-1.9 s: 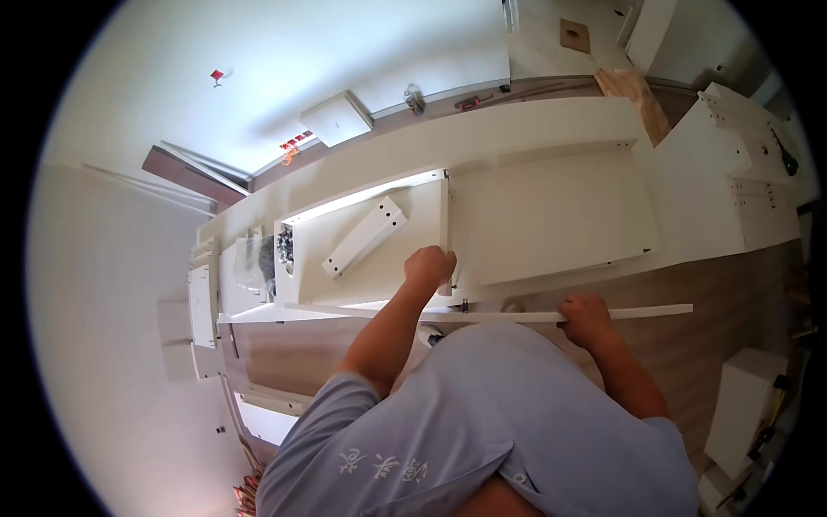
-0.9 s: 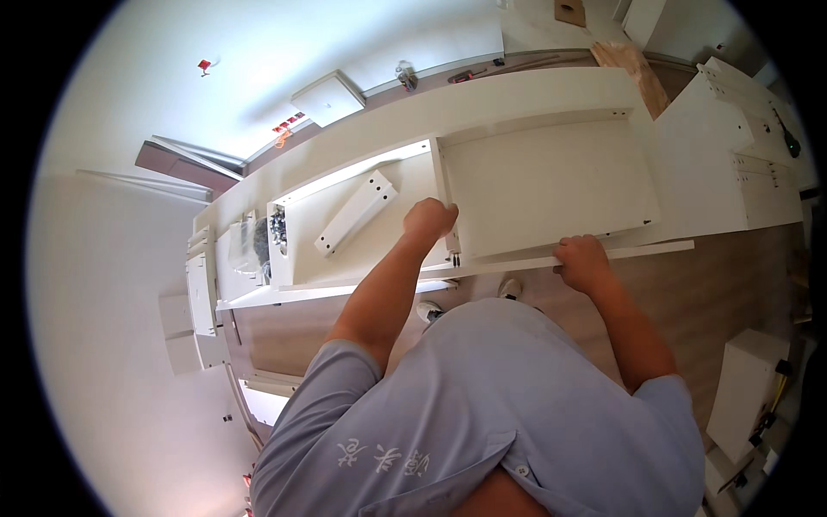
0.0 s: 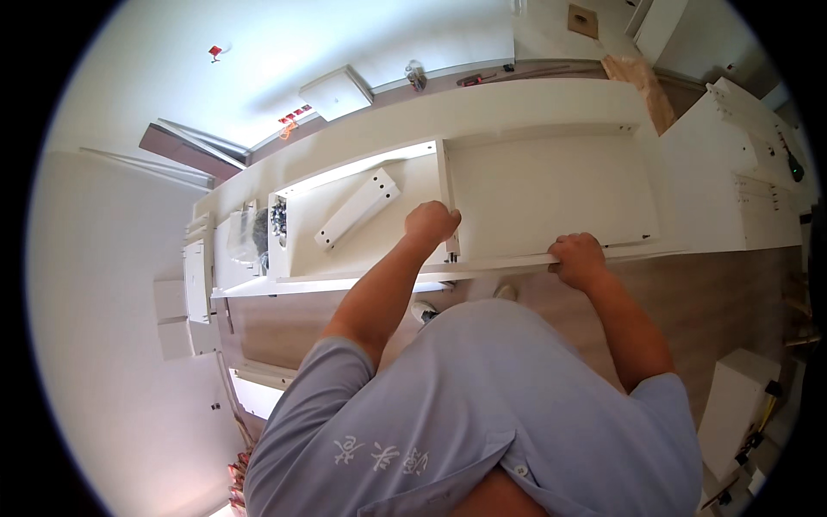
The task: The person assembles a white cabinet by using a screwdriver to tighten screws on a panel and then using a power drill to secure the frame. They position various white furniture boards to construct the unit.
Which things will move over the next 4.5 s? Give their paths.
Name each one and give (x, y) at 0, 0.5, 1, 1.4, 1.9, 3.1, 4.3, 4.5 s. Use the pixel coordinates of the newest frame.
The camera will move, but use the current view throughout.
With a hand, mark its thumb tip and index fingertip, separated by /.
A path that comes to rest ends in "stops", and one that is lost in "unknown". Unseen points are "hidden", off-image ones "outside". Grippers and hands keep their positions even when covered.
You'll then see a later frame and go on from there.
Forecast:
long white side board: (481, 265) (482, 255) (472, 255) (464, 256) (456, 258) (368, 277) (373, 272) (375, 272)
clear plastic bag of screws: (251, 237) (251, 237) (251, 237) (251, 237) (251, 237) (251, 237) (269, 232) (272, 232)
left hand: (455, 215)/(440, 225) (456, 216)/(439, 223) (426, 279)/(424, 250) (422, 270)/(418, 255) (423, 269)/(419, 260) (237, 252)/(240, 247) (280, 245)/(282, 244) (282, 241)/(284, 240)
right hand: (554, 268)/(560, 261) (550, 258)/(553, 249) (550, 249)/(549, 241) (548, 252)/(547, 242) (552, 250)/(549, 240) (379, 283)/(378, 265) (378, 285)/(379, 272) (379, 285)/(380, 274)

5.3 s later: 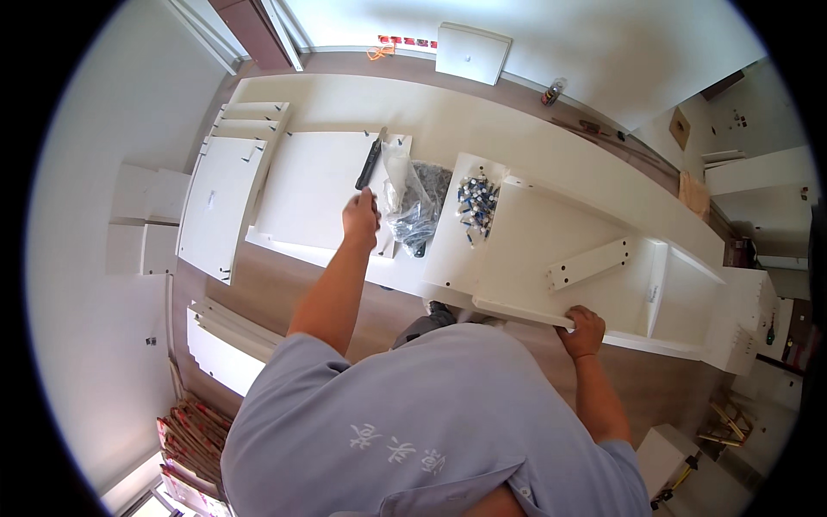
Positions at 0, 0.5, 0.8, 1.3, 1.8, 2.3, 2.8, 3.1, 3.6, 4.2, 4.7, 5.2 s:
short white boards with holes: (589, 262) (589, 262) (589, 262) (589, 262) (583, 255) (587, 256) (348, 198) (334, 192) (327, 189) stops
green-handled screwdriver: (419, 248) (419, 248) (416, 244) (412, 252) (399, 324) (373, 338) (294, 308) (289, 331) (356, 242) (561, 321) (588, 322) (566, 296)
handful of small dark screws: hidden hidden hidden hidden hidden hidden hidden hidden hidden (470, 261) (504, 279) (506, 240)
left hand: (373, 192)/(379, 203) (419, 252)/(407, 259) (421, 249)/(407, 248) (410, 255)/(405, 270) (384, 343)/(385, 345) (367, 359)/(369, 357) (301, 337)/(307, 334) (302, 359)/(307, 355) (351, 279)/(354, 271) (478, 238)/(478, 254) (523, 257)/(525, 260) (516, 250)/(513, 255)
right hand: (559, 326)/(569, 317) (559, 323)/(569, 315) (557, 323)/(568, 316) (557, 323)/(566, 312) (595, 266)/(587, 240) (593, 275)/(595, 249) (351, 213)/(373, 193) (329, 203)/(355, 184) (357, 269)/(358, 257) (550, 336)/(553, 318) (573, 333)/(572, 312) (554, 310)/(560, 290)

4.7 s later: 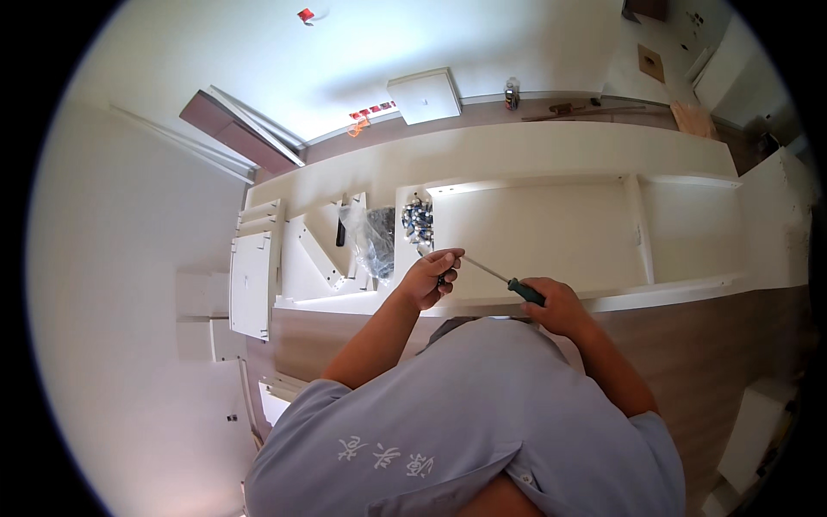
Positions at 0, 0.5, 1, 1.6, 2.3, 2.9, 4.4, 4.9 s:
green-handled screwdriver: (514, 286) (497, 274) (476, 247) (476, 242) (465, 235) (498, 266) (615, 223) (615, 222)
handful of small dark screws: (443, 275) (450, 243) (455, 218) (449, 216) (416, 256) (446, 232) hidden hidden
left hand: (450, 250)/(462, 253) (455, 248)/(459, 253) (463, 201)/(461, 207) (454, 199)/(457, 205) (421, 244)/(430, 245) (459, 237)/(456, 232) (561, 224)/(558, 234) (558, 234)/(553, 244)
right hand: (527, 306)/(523, 285) (508, 290)/(506, 269) (474, 254)/(478, 253) (473, 248)/(482, 244) (471, 229)/(457, 240) (498, 270)/(503, 272) (625, 240)/(615, 236) (614, 230)/(606, 235)

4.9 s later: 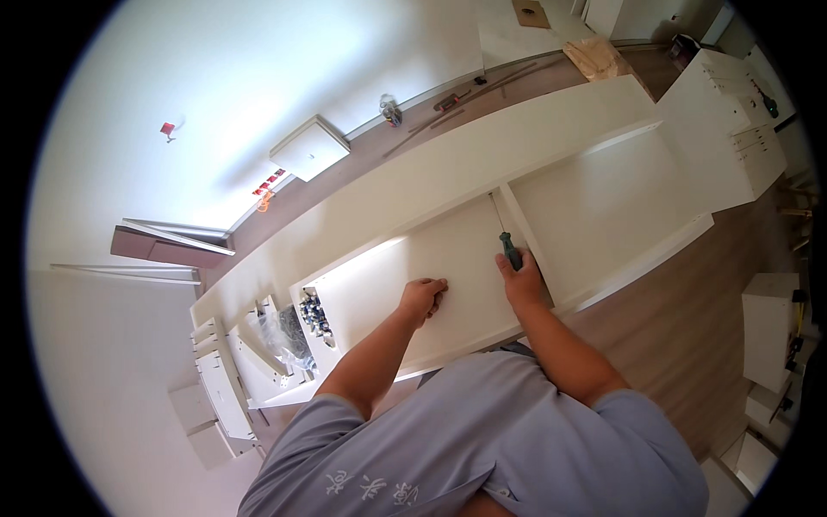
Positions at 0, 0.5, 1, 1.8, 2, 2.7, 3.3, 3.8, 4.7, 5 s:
green-handled screwdriver: (507, 240) (505, 239) (487, 275) (558, 313) (615, 265) (664, 205) (664, 187) (648, 169) (658, 173) (680, 234)
handful of small dark screws: hidden (439, 299) (425, 289) (478, 312) (545, 276) hidden hidden hidden (586, 221) (599, 238)
left hand: (445, 280)/(444, 291) (444, 281)/(444, 291) (424, 274)/(431, 280) (483, 289)/(492, 282) (551, 250)/(554, 245) (619, 193)/(616, 194) (629, 149)/(632, 153) (612, 180)/(610, 187) (586, 204)/(590, 209) (597, 216)/(604, 220)
right hand: (506, 251)/(502, 257) (498, 256)/(506, 243) (484, 298)/(483, 291) (571, 340)/(566, 310) (631, 288)/(620, 263) (678, 225)/(669, 207) (674, 202)/(669, 194) (653, 181)/(648, 179) (660, 190)/(653, 182) (684, 258)/(677, 236)

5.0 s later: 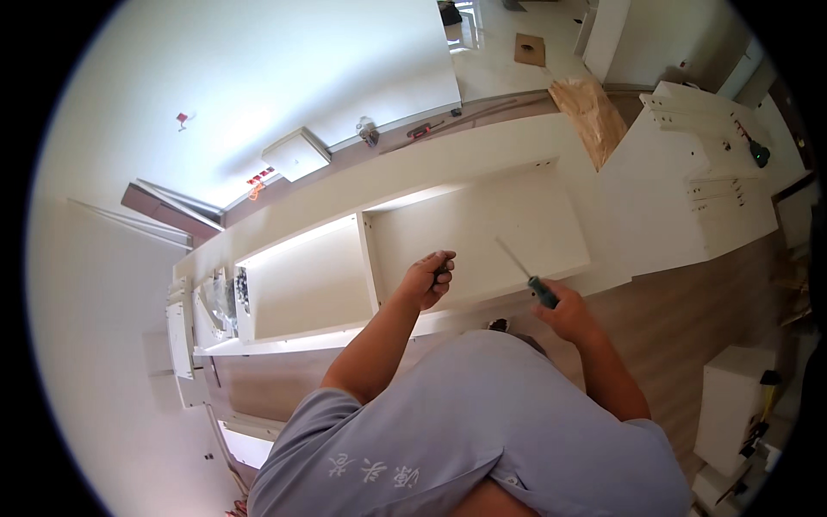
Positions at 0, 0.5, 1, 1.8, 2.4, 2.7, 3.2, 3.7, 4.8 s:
green-handled screwdriver: (535, 283) (491, 320) (525, 288) (565, 212) (561, 223) (550, 223) (557, 227) (544, 225) (565, 231)
handful of small dark screws: (441, 271) (455, 276) (471, 281) (521, 254) hidden hidden hidden hidden hidden
left hand: (440, 250)/(452, 255) (431, 305)/(432, 301) (485, 287)/(479, 280) (534, 262)/(526, 258) (510, 277)/(505, 280) (505, 273)/(503, 274) stops
right hand: (531, 310)/(536, 285) (501, 344)/(494, 317) (552, 290)/(530, 277) (573, 205)/(560, 187) (551, 203)/(543, 192) (540, 206)/(523, 197) (544, 210)/(537, 195) (531, 218)/(526, 196) (543, 189)/(542, 197)

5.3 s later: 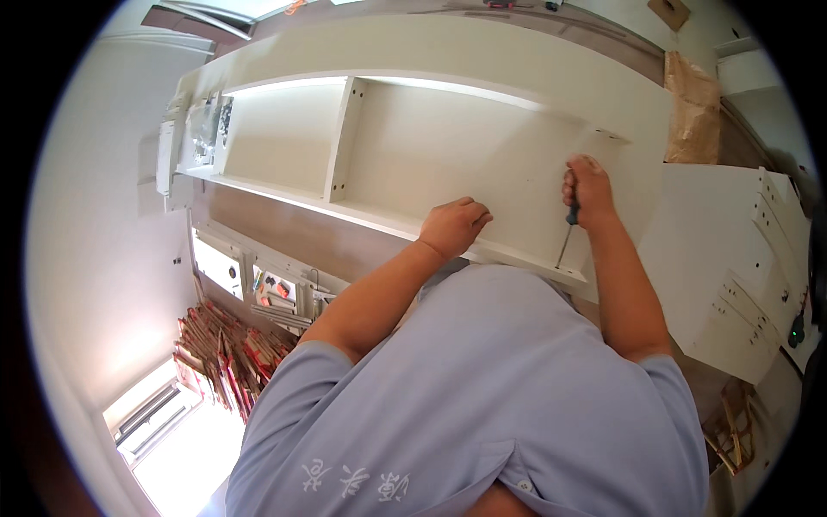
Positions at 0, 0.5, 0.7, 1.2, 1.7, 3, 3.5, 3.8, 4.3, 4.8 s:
green-handled screwdriver: (572, 217) (545, 186) (496, 169) (388, 151) (344, 146) (335, 152) (342, 151) stops
handful of small dark screws: hidden hidden (411, 203) (336, 178) (325, 176) hidden hidden hidden hidden hidden
left hand: (488, 216)/(483, 217) (435, 184)/(443, 185) (409, 184)/(425, 192) (345, 185)/(349, 180) (329, 187)/(330, 179) (306, 166)/(307, 168) stops
right hand: (571, 156)/(569, 167) (576, 127)/(565, 138) (548, 124)/(532, 137) (436, 106)/(427, 119) (371, 96)/(376, 109) (320, 128)/(337, 132) (333, 127)/(353, 121) (353, 118)/(363, 123) (339, 126)/(354, 118) (337, 127)/(362, 118)

